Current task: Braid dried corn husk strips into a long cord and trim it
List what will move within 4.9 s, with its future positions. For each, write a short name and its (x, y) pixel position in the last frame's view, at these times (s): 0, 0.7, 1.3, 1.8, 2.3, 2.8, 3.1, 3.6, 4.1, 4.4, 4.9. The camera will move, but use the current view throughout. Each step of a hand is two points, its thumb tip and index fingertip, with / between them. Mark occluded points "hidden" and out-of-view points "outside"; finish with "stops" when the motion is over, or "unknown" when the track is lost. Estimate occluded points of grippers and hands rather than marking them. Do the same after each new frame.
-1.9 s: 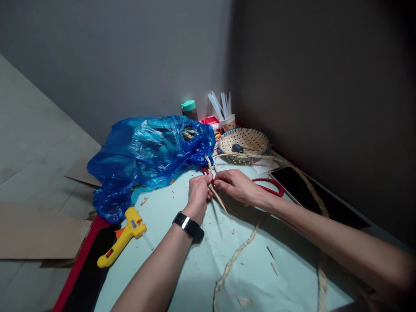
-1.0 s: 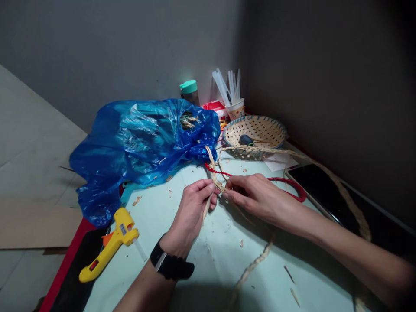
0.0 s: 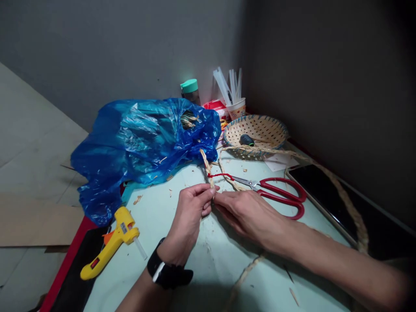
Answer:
short husk braid tied with red string: (212, 182) (208, 183) (212, 185) (209, 187) (202, 185) (203, 186) stops
long braided husk cord: (361, 232) (361, 232) (361, 232) (361, 232) (327, 189) (331, 240) (354, 204) (316, 192) stops
wide dried corn husk: hidden hidden hidden hidden hidden hidden hidden hidden hidden (190, 120) (232, 99)
left hand: (221, 189)/(221, 192) (214, 196)/(210, 191) (222, 204)/(226, 214) (215, 192)/(213, 202) (205, 191)/(195, 202) (207, 194)/(192, 202) (207, 196)/(195, 203) (208, 196)/(206, 203) (209, 199)/(207, 204) (209, 200)/(206, 204) (212, 200)/(211, 194)
right hand: (219, 208)/(214, 213) (210, 189)/(219, 202) (210, 193)/(213, 201) (213, 201)/(218, 213) (244, 167)/(240, 160) (265, 144)/(264, 144) (304, 84)/(300, 87) (241, 97)/(239, 100) (190, 124)/(193, 119) (195, 115)/(197, 113) (251, 83)/(244, 104)

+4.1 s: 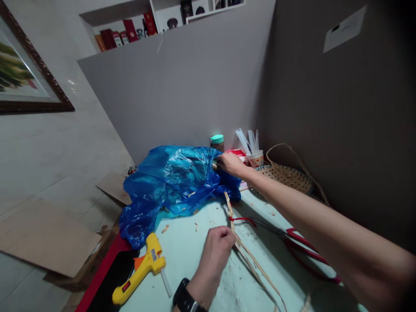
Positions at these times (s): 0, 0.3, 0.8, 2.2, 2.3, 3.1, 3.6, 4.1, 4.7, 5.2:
short husk braid tied with red string: (232, 224) (232, 224) (231, 226) (231, 220) (232, 220) (231, 218) (232, 214) (233, 226) (232, 210) (233, 211)
wide dried corn husk: hidden (218, 164) (255, 156) (232, 230) (233, 230) (234, 231) (239, 232) (241, 225) (238, 223) (239, 229)
left hand: (236, 239)/(234, 243) (235, 239)/(233, 244) (239, 240)/(237, 234) (240, 229)/(237, 238) (241, 231)/(238, 240) (243, 233)/(241, 235) (245, 232)/(243, 240) (251, 237)/(249, 240) (249, 236)/(248, 238) (246, 246)/(244, 245)
right hand: (217, 166)/(219, 163) (223, 161)/(224, 159) (269, 148)/(264, 160) (251, 244)/(257, 252) (249, 244)/(257, 257) (249, 241)/(257, 247) (253, 238)/(260, 245) (250, 244)/(256, 244) (250, 240)/(258, 246) (253, 244)/(255, 255)

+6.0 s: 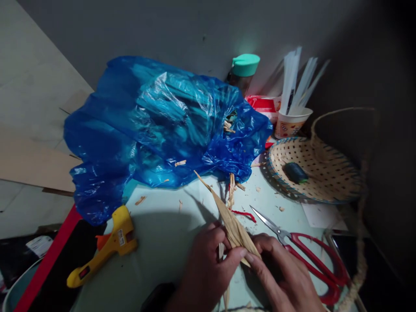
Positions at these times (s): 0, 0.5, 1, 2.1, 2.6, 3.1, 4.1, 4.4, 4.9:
short husk braid tied with red string: (231, 198) (235, 217) (231, 212) (238, 229) (241, 230) (238, 226) (235, 233) (239, 239) (237, 241)
wide dried corn husk: (234, 229) (237, 236) (234, 234) (253, 297) (257, 298) (258, 298) outside outside (267, 308)
left hand: (237, 250)/(232, 255) (244, 254)/(242, 256) (240, 248)/(234, 248) (248, 265)/(240, 248) (249, 259)/(243, 252) (248, 259)/(240, 258) (247, 256)/(242, 252) (250, 258)/(241, 255) (254, 267)/(246, 255)
right hand: (251, 259)/(250, 262) (249, 254)/(254, 255) (246, 260)/(244, 256) (257, 280)/(252, 265) (244, 265)/(248, 250) (250, 258)/(253, 263) unknown

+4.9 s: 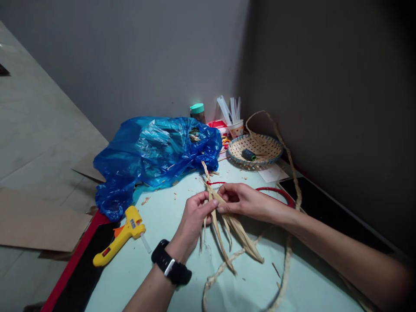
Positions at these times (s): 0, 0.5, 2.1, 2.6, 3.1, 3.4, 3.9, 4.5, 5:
wide dried corn husk: (237, 225) (234, 230) (239, 235) (227, 221) (232, 218) (235, 221) (252, 209) (268, 166) (268, 166)
narrow torn husk strip: hidden hidden hidden hidden (262, 139) (273, 164) stops
left hand: (220, 200)/(219, 202) (221, 199)/(219, 200) (222, 202)/(222, 198) (218, 201)/(214, 203) (218, 200)/(216, 202) (221, 198)/(218, 199) (218, 198)/(219, 199) (223, 198)/(225, 201) (205, 191)/(204, 180)
right hand: (216, 208)/(222, 205) (218, 203)/(222, 204) (218, 202)/(219, 197) unknown

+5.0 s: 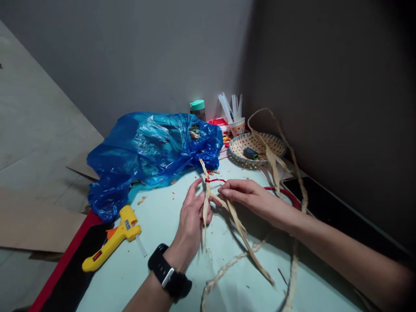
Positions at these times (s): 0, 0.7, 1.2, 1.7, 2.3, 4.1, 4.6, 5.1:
left hand: (206, 190)/(204, 179) (212, 192)/(213, 192) (216, 194)/(215, 193) (218, 194)/(218, 194) (216, 195)/(214, 193) unknown
right hand: (222, 191)/(227, 201) (224, 194)/(223, 200) (223, 192)/(228, 200) (224, 200)/(226, 206) (223, 203)/(225, 205) (225, 200)/(228, 208) (221, 217)/(217, 213) (219, 204)/(216, 202)

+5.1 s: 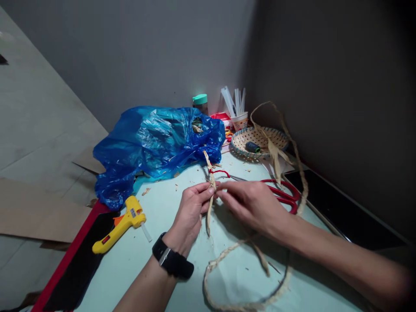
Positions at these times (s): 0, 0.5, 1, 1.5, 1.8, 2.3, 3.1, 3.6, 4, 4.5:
short husk braid tied with red string: (213, 181) (215, 184) (214, 183) (216, 182) (216, 182) (217, 184) (216, 184) (215, 184) (217, 188) (221, 187)
left hand: (221, 189)/(222, 186) (221, 192)/(217, 183) (217, 194)/(222, 195) (233, 210)/(237, 205) (220, 187)/(219, 194) (223, 193)/(223, 204) (224, 192)/(227, 206) (225, 194)/(226, 195) (225, 199)/(219, 191) (228, 208)/(230, 212)
right hand: (220, 193)/(218, 192) (218, 195)/(213, 199) (218, 189)/(228, 202) (219, 189)/(223, 199) (218, 189)/(221, 202) (224, 195)/(225, 203) (227, 204)/(231, 206) (221, 188)/(218, 193) (220, 193)/(224, 204) (224, 193)/(225, 204)

